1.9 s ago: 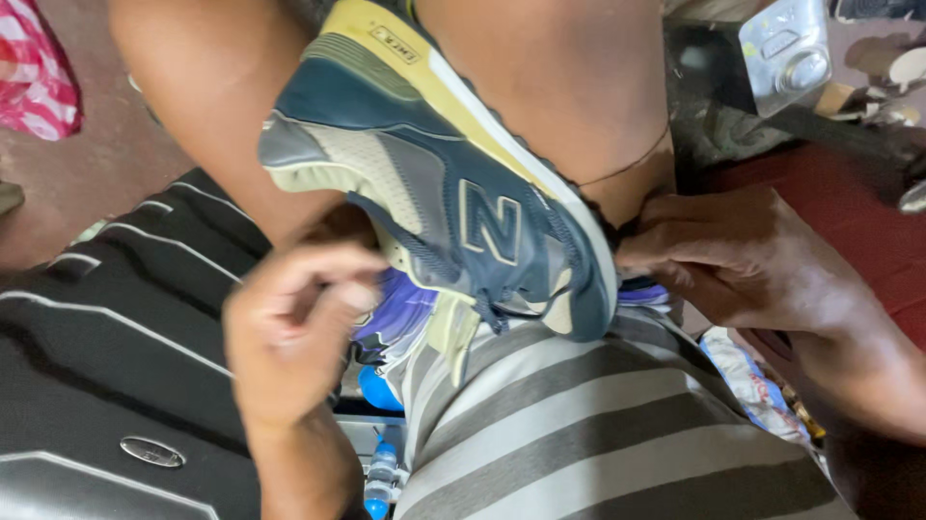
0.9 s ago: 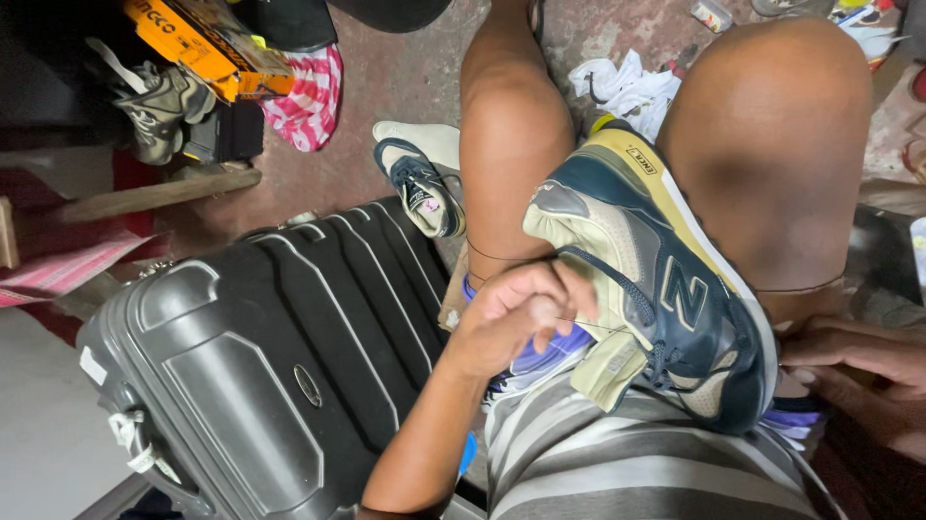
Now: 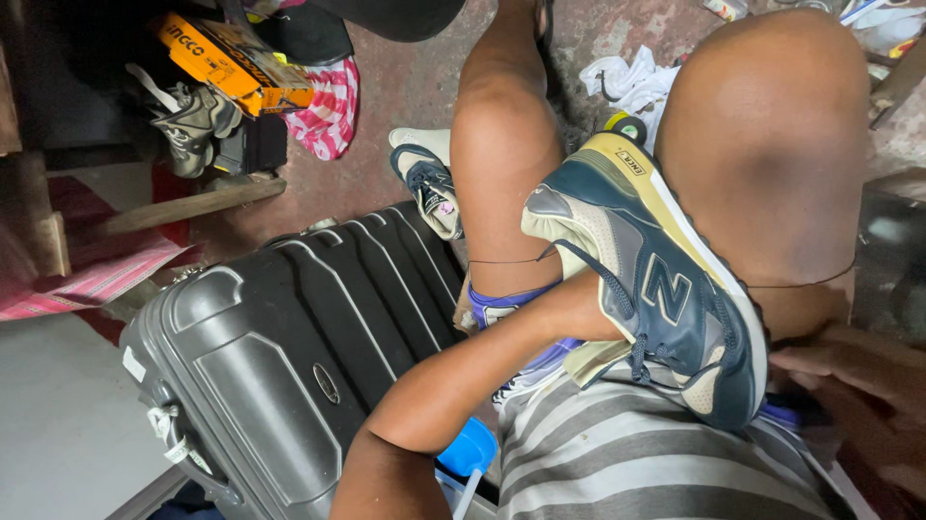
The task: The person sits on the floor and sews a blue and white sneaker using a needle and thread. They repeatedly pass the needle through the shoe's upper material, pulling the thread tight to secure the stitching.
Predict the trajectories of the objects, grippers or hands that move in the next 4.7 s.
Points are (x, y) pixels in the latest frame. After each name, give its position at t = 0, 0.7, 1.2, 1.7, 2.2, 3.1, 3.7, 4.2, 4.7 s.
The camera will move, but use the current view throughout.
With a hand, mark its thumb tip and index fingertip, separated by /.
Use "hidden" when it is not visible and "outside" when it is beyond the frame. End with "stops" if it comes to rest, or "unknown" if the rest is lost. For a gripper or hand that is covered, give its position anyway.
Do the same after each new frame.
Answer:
blue and white sneaker: (644, 263) (581, 239) (587, 238) (573, 243) (552, 241) (654, 229) (653, 224) (671, 231) (676, 233)
sewing needle with handle: hidden hidden hidden (719, 354) (748, 357) (814, 364) (880, 403) hidden hidden
black thread: (810, 282) (731, 263) (728, 269) (733, 269) (734, 267) (808, 255) (825, 251) (805, 308) (794, 306)
left hand: (672, 325)/(688, 279) (586, 321)/(592, 290) (569, 314)/(579, 276) (573, 296)/(582, 257) (561, 318)/(562, 274) (730, 331)/(729, 321) (729, 377)/(786, 301) (757, 424)/(817, 280) (784, 421)/(831, 271)
right hand: (802, 371)/(772, 364) (755, 370)/(741, 332) (786, 379)/(758, 352) (715, 380)/(753, 369) (765, 352)/(835, 372) (760, 373)/(765, 335) (856, 425)/(864, 431) (888, 270)/(894, 281) (767, 380)/(754, 335)

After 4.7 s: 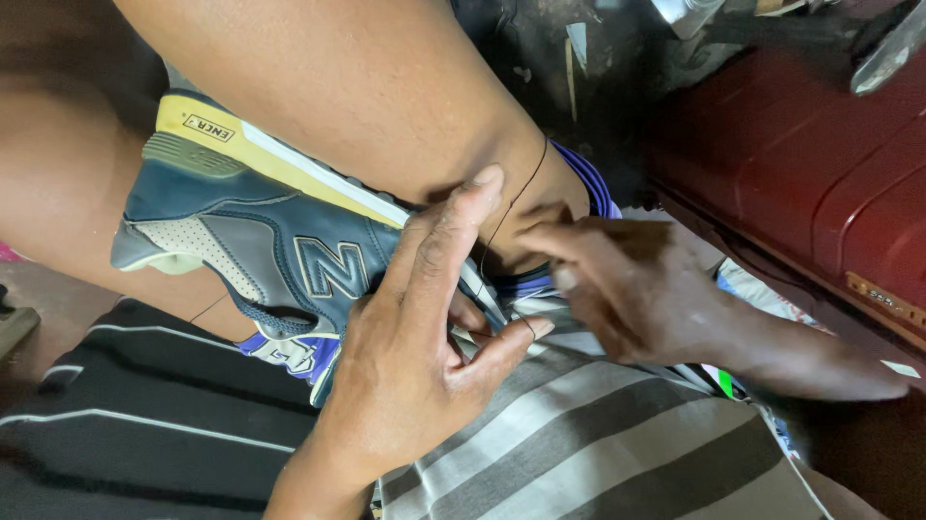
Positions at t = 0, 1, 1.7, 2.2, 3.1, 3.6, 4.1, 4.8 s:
blue and white sneaker: (292, 235) (316, 237) (314, 236) (303, 244) (374, 215) (365, 221) (369, 216) (332, 233)
sewing needle with handle: hidden (529, 274) (531, 276) (540, 266) (558, 247) (554, 250) (554, 239) (538, 249)
black thread: (521, 191) (563, 171) (554, 189) (555, 166) (281, 287) (247, 304) (271, 281) (571, 157)
left hand: (547, 336)/(482, 166) (186, 314)/(188, 372) (359, 316)/(358, 284) (284, 301)/(286, 321) (201, 320)/(200, 342) (362, 317)/(305, 294) (207, 317)/(191, 340) (383, 299)/(375, 270)
right hand: (566, 260)/(528, 227) (483, 320)/(472, 226) (493, 343)/(466, 202) (513, 375)/(473, 219) (522, 311)/(501, 194) (520, 314)/(503, 195) (526, 305)/(504, 192) (512, 335)/(485, 220)

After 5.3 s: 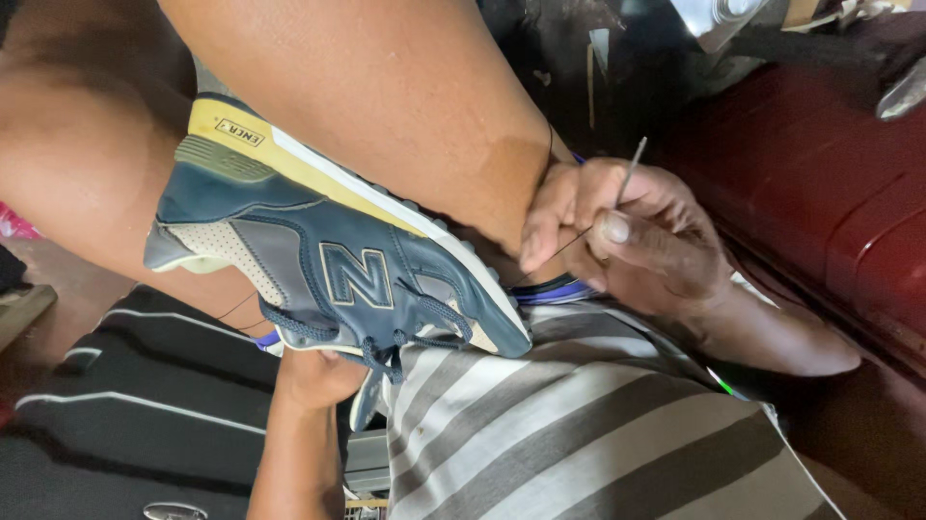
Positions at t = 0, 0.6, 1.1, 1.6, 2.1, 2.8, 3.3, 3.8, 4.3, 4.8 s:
blue and white sneaker: (324, 243) (343, 236) (356, 231) (332, 235) (383, 313) (397, 254) (384, 254) (385, 255) (384, 250) (375, 248)
sewing needle with handle: (627, 181) hidden hidden (542, 212) (484, 297) (419, 391) (429, 379) (437, 369) (453, 364) (459, 349)
black thread: (564, 246) (521, 161) (530, 150) (555, 136) (525, 254) (519, 201) stops
left hand: (382, 339)/(372, 305) (409, 331)/(411, 298) (384, 343)/(394, 292) (477, 339)/(449, 284) (376, 416)/(368, 276) (411, 376)/(396, 266) (413, 380)/(396, 263) (420, 377)/(393, 260) (440, 375)/(388, 261) (444, 366)/(406, 267)
right hand: (606, 219)/(592, 247) (431, 283)/(474, 287) (449, 261)/(484, 277) (505, 247)/(519, 271) (599, 241)/(571, 245) (480, 391)/(426, 386) (484, 384)/(438, 375) (493, 368)/(452, 361) (515, 362)/(472, 357) (517, 348)/(471, 343)

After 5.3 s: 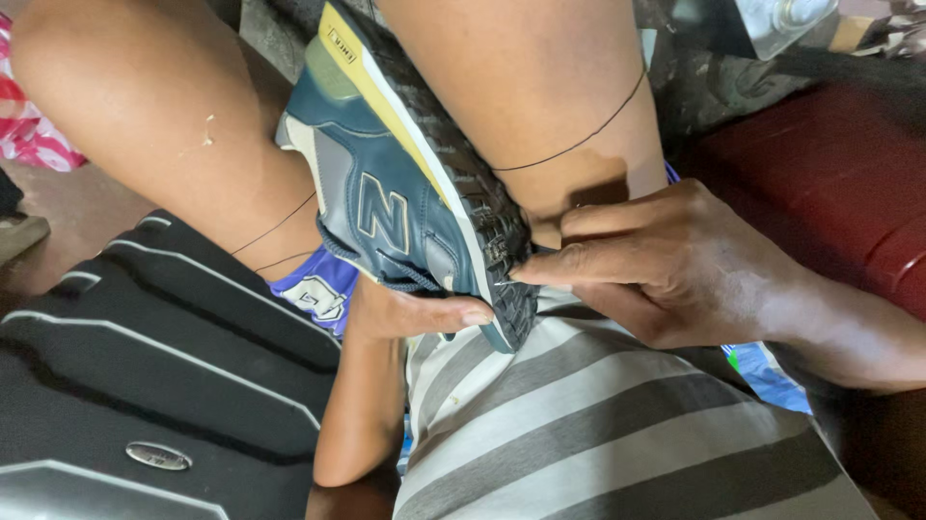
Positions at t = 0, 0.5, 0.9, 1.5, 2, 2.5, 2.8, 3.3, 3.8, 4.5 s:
blue and white sneaker: (398, 181) (384, 186) (382, 182) (376, 184) (371, 185) (354, 175) (400, 177) (392, 172) (357, 177) (365, 191)
sewing needle with handle: (506, 282) (520, 278) (531, 264) (537, 255) (542, 248) hidden hidden hidden hidden hidden
black thread: (584, 140) (584, 140) (584, 140) (584, 140) (584, 140) (556, 142) (560, 151) (567, 137) (565, 144) (565, 153)
left hand: (481, 321)/(453, 234) (501, 319)/(469, 252) (513, 307)/(469, 255) (523, 303)/(486, 269) (516, 324)/(503, 276) (226, 282)/(235, 295) (235, 296)/(245, 272) (271, 318)/(288, 315) (409, 267)/(402, 230) (418, 264)/(413, 205)
right hand: (566, 280)/(523, 272) (588, 285)/(539, 269) (588, 270)/(542, 250) (568, 274)/(543, 248) (579, 280)/(567, 270) (569, 228)/(553, 227) (598, 235)/(573, 230) (602, 236)/(575, 231) (578, 242)/(548, 229) (576, 257)/(555, 232)

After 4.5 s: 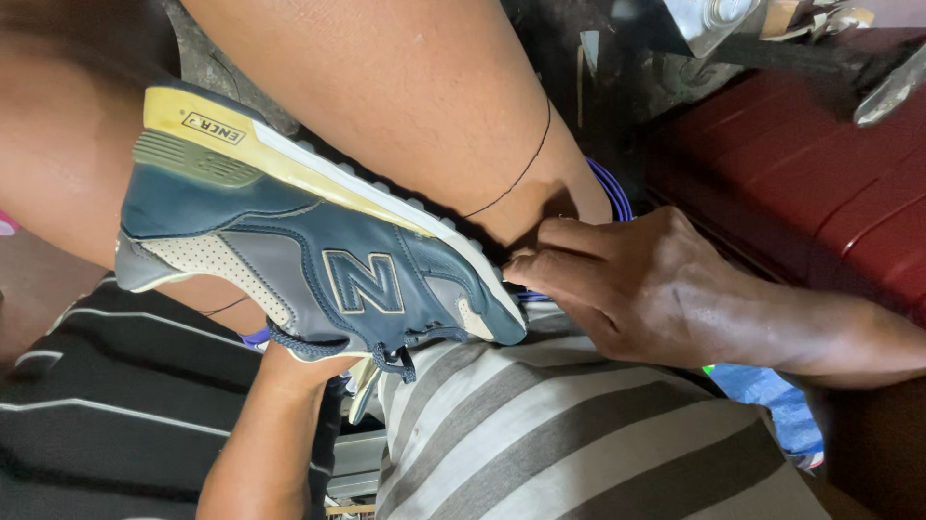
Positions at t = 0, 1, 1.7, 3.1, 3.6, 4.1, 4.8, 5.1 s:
blue and white sneaker: (318, 243) (314, 244) (299, 249) (307, 229) (311, 237) (308, 241) (330, 231) (320, 224)
sewing needle with handle: hidden hidden hidden (541, 285) (556, 312) (586, 293) (629, 266) (565, 289)
black thread: (524, 173) (516, 176) (511, 167) (541, 165) (508, 317) (556, 224) (557, 188) (538, 161)
left hand: (389, 301)/(376, 240) (387, 286)/(381, 245) (287, 332)/(271, 319) (415, 327)/(411, 299) (547, 355)/(527, 240) (551, 354)/(522, 197) (337, 343)/(336, 328) (351, 315)/(348, 300)
right hand: (543, 291)/(517, 270) (514, 295)/(573, 260) (570, 255)/(639, 220) (551, 309)/(543, 301) (531, 322)/(532, 299) (728, 40)/(751, 15) (622, 268)/(597, 207) (520, 360)/(515, 246)

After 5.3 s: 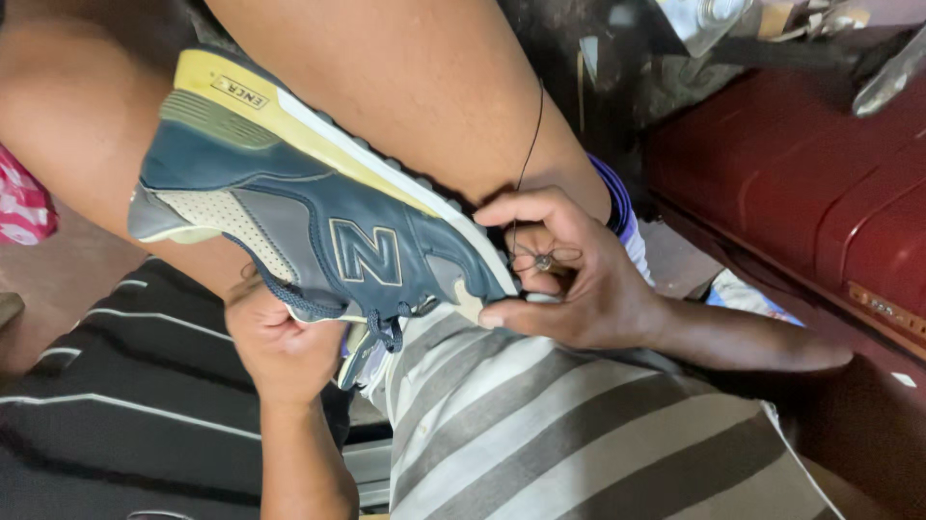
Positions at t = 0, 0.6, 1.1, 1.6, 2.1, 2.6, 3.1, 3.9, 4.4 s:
blue and white sneaker: (330, 217) (351, 207) (408, 194) (390, 204) (355, 224) (338, 220) (360, 235) (369, 272) (389, 288)
sewing needle with handle: (544, 263) (556, 236) (594, 222) (576, 227) (585, 259) (559, 249) hidden hidden hidden
black thread: (530, 152) (343, 220) (232, 306) (90, 400) (547, 147) (570, 131) (508, 226) hidden hidden
left hand: (335, 285)/(323, 312) (337, 321)/(330, 302) (294, 297)/(287, 307) (381, 291)/(382, 274) (397, 290)/(384, 245) (383, 289)/(361, 251) (420, 316)/(416, 272) (511, 352)/(510, 310) (525, 340)/(504, 297)
right hand: (492, 322)/(488, 225) (517, 280)/(517, 191) (546, 262)/(545, 184) (539, 270)/(528, 183) (561, 331)/(536, 172) (544, 280)/(543, 257) (493, 299)/(511, 291) (560, 227)/(569, 239) (571, 256)/(570, 269)

